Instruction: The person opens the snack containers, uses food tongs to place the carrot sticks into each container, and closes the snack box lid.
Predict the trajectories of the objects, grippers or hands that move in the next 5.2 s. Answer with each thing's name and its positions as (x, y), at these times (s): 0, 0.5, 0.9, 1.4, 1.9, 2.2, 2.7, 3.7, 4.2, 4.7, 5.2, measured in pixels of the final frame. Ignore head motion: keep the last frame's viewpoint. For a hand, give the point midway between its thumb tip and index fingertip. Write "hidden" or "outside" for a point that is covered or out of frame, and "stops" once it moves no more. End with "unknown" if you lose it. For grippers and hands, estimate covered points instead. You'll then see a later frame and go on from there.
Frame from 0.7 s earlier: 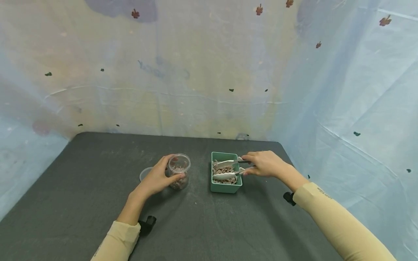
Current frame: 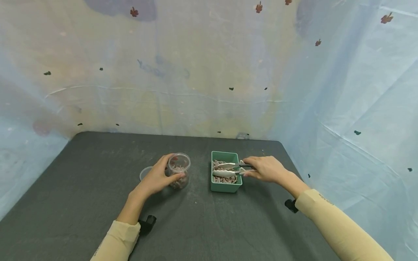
metal food tongs with white tips: (238, 168) (239, 169) (242, 169) (244, 167) (245, 164) (242, 162) (230, 158) (208, 160) (207, 160) (217, 159) (234, 161)
bunch of brownish snack sticks: (217, 168) (217, 167) (219, 164) (220, 160) (222, 155) (218, 153) (204, 150) (181, 155) (179, 165) hidden hidden
right hand: (242, 169) (243, 170) (246, 172) (248, 171) (249, 168) (246, 166) (233, 162) (212, 164) (211, 163) (221, 163) (238, 165)

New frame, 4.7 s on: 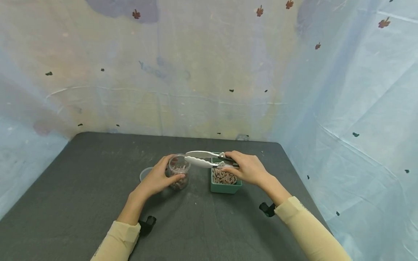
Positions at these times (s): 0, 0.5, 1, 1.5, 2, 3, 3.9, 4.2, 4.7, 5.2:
metal food tongs with white tips: (217, 159) (234, 162) (243, 165) (245, 166) (242, 164) (239, 165) (241, 168) (241, 168) (244, 169) (245, 169)
right hand: (221, 164) (238, 166) (248, 168) (248, 168) (244, 164) (242, 164) (245, 168) (246, 170) (248, 171) (250, 172)

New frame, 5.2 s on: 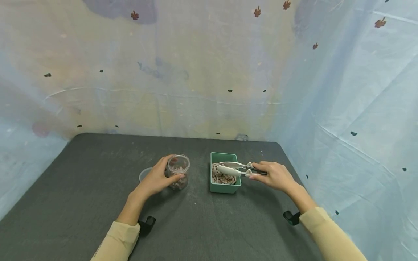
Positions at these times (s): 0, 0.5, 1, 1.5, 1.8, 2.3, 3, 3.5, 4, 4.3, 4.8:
metal food tongs with white tips: (244, 169) (246, 169) (247, 168) (243, 163) (236, 160) (227, 158) (211, 157) (208, 159) (206, 160) stops
bunch of brownish snack sticks: (217, 167) (219, 164) (220, 159) (214, 153) (207, 149) (197, 148) (181, 150) (179, 153) (177, 157) (176, 160) (176, 165)
right hand: (249, 172) (252, 173) (251, 172) (246, 168) (239, 165) (229, 163) (215, 162) (212, 163) (209, 164) stops

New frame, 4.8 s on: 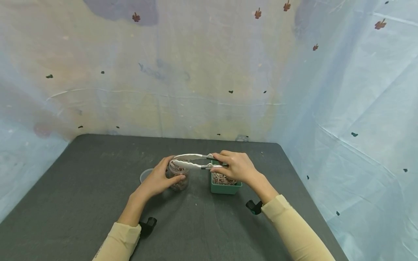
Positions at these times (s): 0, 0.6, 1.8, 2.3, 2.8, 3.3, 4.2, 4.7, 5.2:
metal food tongs with white tips: (206, 161) (211, 160) (219, 165) (216, 162) (206, 160) (204, 160) (241, 163) (247, 166) (241, 166)
right hand: (208, 165) (215, 164) (223, 168) (219, 165) (210, 163) (208, 161) (245, 166) (251, 168) (243, 166)

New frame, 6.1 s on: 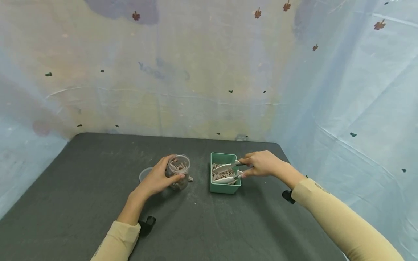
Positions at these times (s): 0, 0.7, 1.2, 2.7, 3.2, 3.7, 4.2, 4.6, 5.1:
metal food tongs with white tips: (236, 170) (238, 172) (240, 172) (242, 166) (235, 159) (220, 155) (209, 156) (204, 159) (207, 157)
bunch of brownish snack sticks: hidden (216, 176) (216, 175) (219, 164) (211, 156) (195, 153) (184, 157) (179, 164) (179, 164)
right hand: (238, 171) (241, 173) (244, 174) (247, 169) (240, 162) (224, 158) (213, 159) (209, 160) (212, 160)

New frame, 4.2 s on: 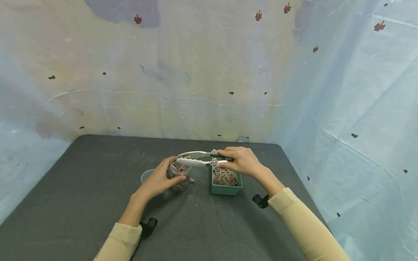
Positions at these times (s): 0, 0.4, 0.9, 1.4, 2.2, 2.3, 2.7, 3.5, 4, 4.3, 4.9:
metal food tongs with white tips: (210, 157) (205, 160) (209, 158) (229, 150) (263, 151) (265, 152) (266, 159) (263, 170) stops
right hand: (214, 161) (210, 161) (213, 161) (233, 155) (263, 156) (265, 158) (267, 164) (266, 175) (264, 178) (264, 179) (258, 158)

